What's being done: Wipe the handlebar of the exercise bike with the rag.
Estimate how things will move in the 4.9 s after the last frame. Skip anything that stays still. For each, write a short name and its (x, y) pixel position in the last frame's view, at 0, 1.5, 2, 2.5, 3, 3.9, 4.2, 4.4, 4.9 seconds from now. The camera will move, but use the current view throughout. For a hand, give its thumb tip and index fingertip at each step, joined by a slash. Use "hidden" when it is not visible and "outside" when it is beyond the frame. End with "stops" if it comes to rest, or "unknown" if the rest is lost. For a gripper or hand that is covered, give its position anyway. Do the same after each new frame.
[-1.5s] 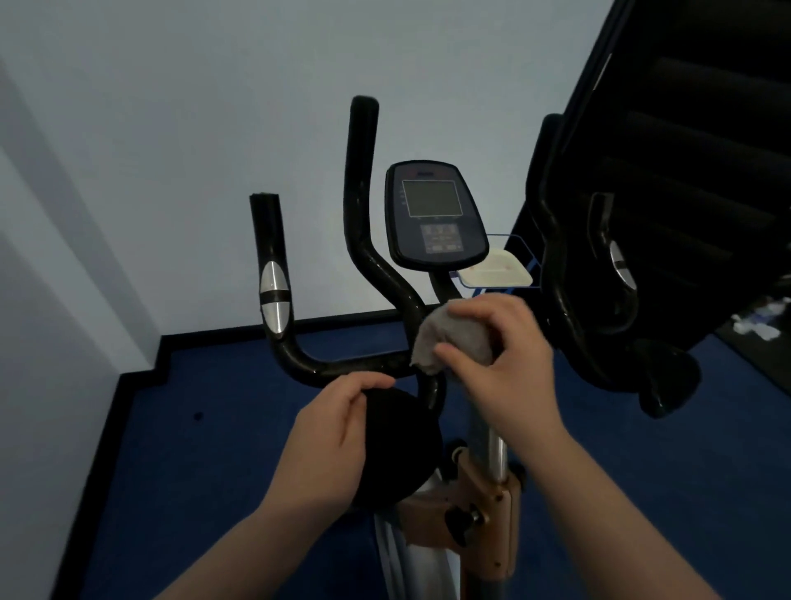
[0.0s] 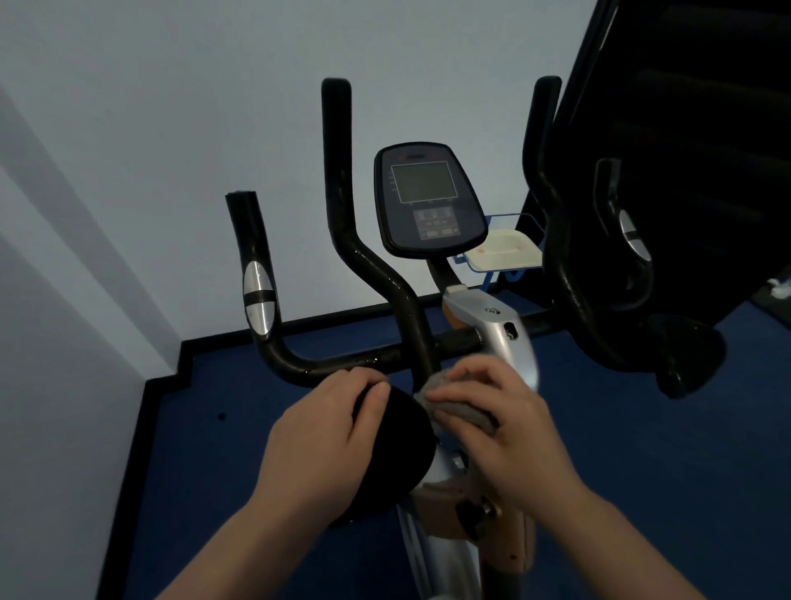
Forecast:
grey rag: (452, 403) (414, 319) (379, 261) (343, 242) (368, 265) (428, 365) (433, 347) (462, 434) (431, 364)
left hand: (386, 386)/(398, 378) (383, 353)/(378, 345) (399, 358)/(398, 360) (418, 374)/(399, 382) (420, 373)/(399, 386) (415, 378)/(404, 390) (413, 376)/(402, 390) (397, 365)/(398, 385) (392, 366)/(392, 386)
right hand: (440, 410)/(429, 388) (412, 324)/(392, 315) (375, 255)/(357, 244) (332, 236)/(323, 223) (361, 270)/(349, 253) (425, 368)/(418, 344) (436, 341)/(429, 319) (443, 418)/(435, 389) (432, 365)/(425, 344)

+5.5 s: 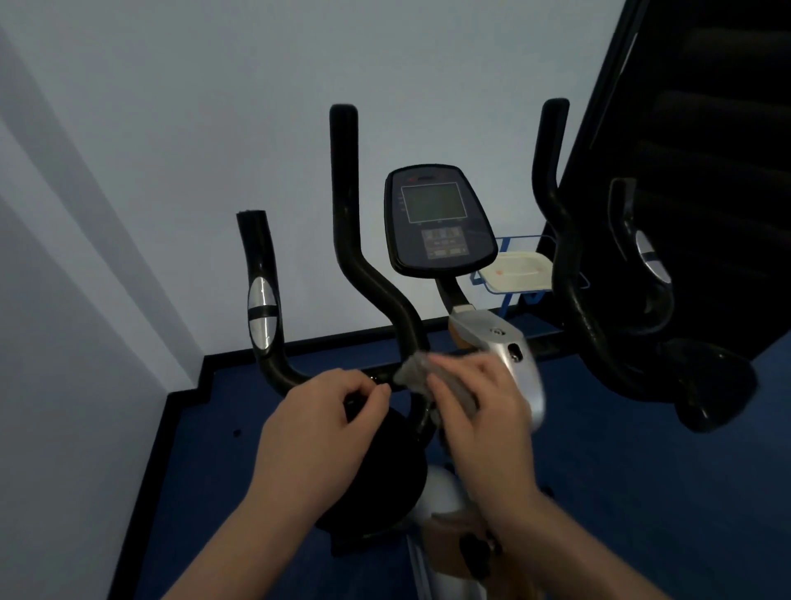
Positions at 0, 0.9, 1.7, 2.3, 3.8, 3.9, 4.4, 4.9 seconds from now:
grey rag: (428, 376) (401, 329) (339, 244) (341, 234) (369, 165) (351, 155) (331, 142) (324, 217)
right hand: (429, 382)/(422, 356) (398, 330)/(391, 314) (334, 237)/(327, 225) (340, 227)/(330, 217) (370, 152)/(364, 137) (359, 138)/(356, 113) (319, 124)/(324, 127) (315, 202)/(317, 201)

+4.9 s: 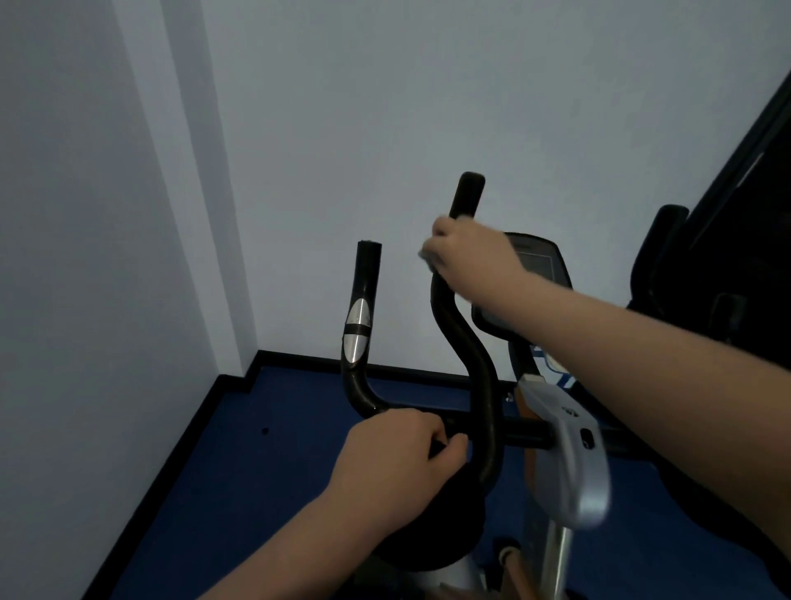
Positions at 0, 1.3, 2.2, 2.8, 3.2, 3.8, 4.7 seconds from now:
grey rag: (430, 261) (429, 275) (435, 282) (430, 276) (438, 261) (463, 252) (468, 279)
right hand: (427, 247)/(427, 245) (429, 264)/(420, 265) (421, 263)/(411, 263) (431, 270)/(416, 260) (435, 264)/(428, 249) (453, 260)/(453, 276) (466, 265)/(465, 281)

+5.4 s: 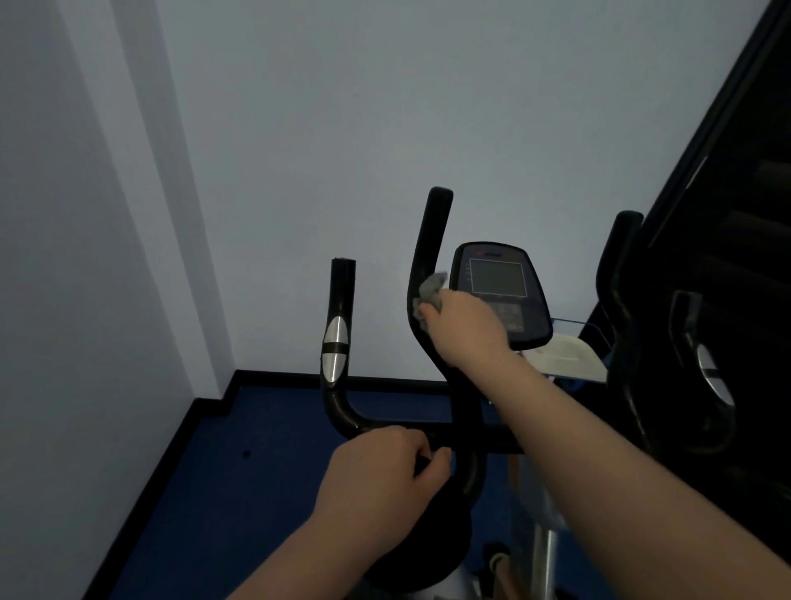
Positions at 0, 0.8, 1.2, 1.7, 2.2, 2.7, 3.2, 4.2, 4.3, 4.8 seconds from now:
grey rag: (429, 293) (412, 319) (417, 233) (408, 239) (447, 214) (438, 247) (413, 296) (441, 342) (454, 308) (443, 289)
left hand: (455, 446)/(420, 482) (456, 448)/(420, 476) (456, 448)/(423, 473) (456, 447)/(427, 471) (456, 451)/(429, 472) (458, 450)/(431, 468) (456, 452)/(420, 474) (454, 447)/(423, 476) stops
right hand: (424, 303)/(431, 313) (411, 304)/(407, 290) (421, 223)/(415, 213) (422, 237)/(419, 229) (455, 188)/(459, 187) (434, 231)/(434, 251) (414, 302)/(406, 292) (444, 351)/(437, 330) (462, 307)/(454, 302) (438, 288)/(438, 287)

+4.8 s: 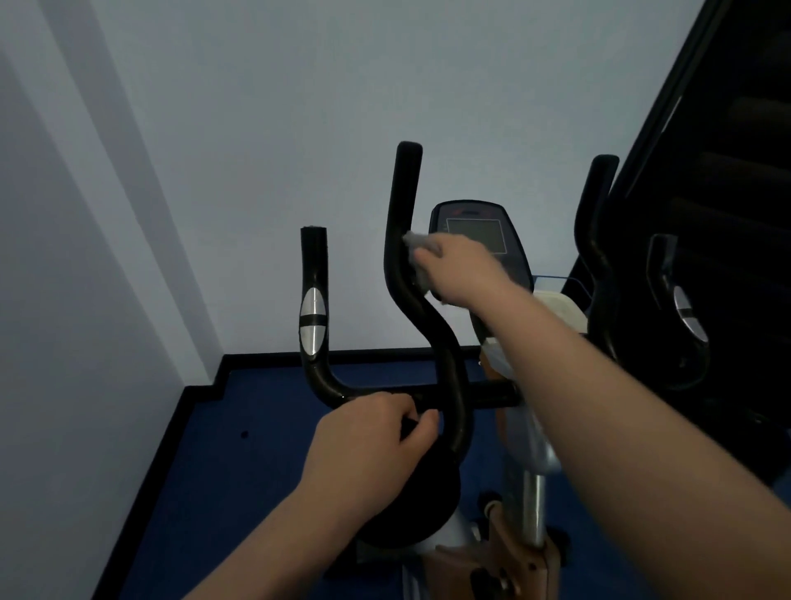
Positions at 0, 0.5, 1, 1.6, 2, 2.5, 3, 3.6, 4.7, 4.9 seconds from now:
grey rag: (420, 251) (430, 169) (416, 190) (385, 208) (383, 234) (374, 218) (372, 161) (383, 188) (443, 388) (436, 355)
right hand: (414, 250)/(414, 250) (429, 175)/(421, 174) (413, 199)/(412, 208) (392, 222)/(381, 200) (392, 235)/(380, 226) (377, 202)/(372, 206) (378, 177)/(373, 146) (388, 210)/(382, 199) (457, 398)/(436, 365) (452, 360)/(443, 321)

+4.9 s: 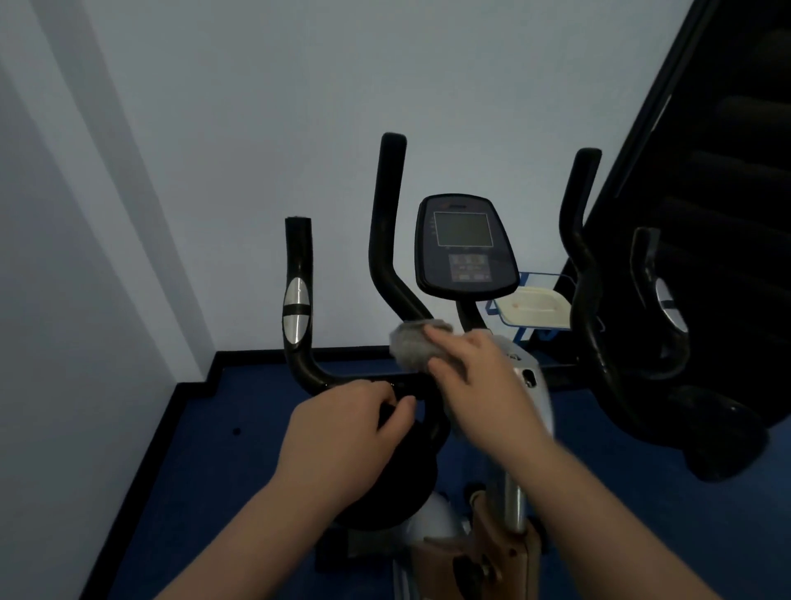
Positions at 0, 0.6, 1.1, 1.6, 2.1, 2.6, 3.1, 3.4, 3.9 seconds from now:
grey rag: (418, 344) (441, 418) (458, 428) (468, 366) (465, 349) (457, 360) (456, 346) (458, 346) (463, 358)
left hand: (417, 392)/(391, 421) (410, 395)/(393, 421) (409, 395)/(396, 417) (410, 396)/(395, 424) (415, 394)/(402, 418) (442, 415)/(424, 429) (440, 414)/(434, 419) stops
right hand: (433, 348)/(425, 310) (434, 460)/(423, 419) (463, 441)/(454, 399) (469, 406)/(466, 360) (483, 355)/(478, 328) (466, 374)/(457, 353) (474, 349)/(464, 335) (474, 345)/(462, 339) (477, 370)/(466, 350)

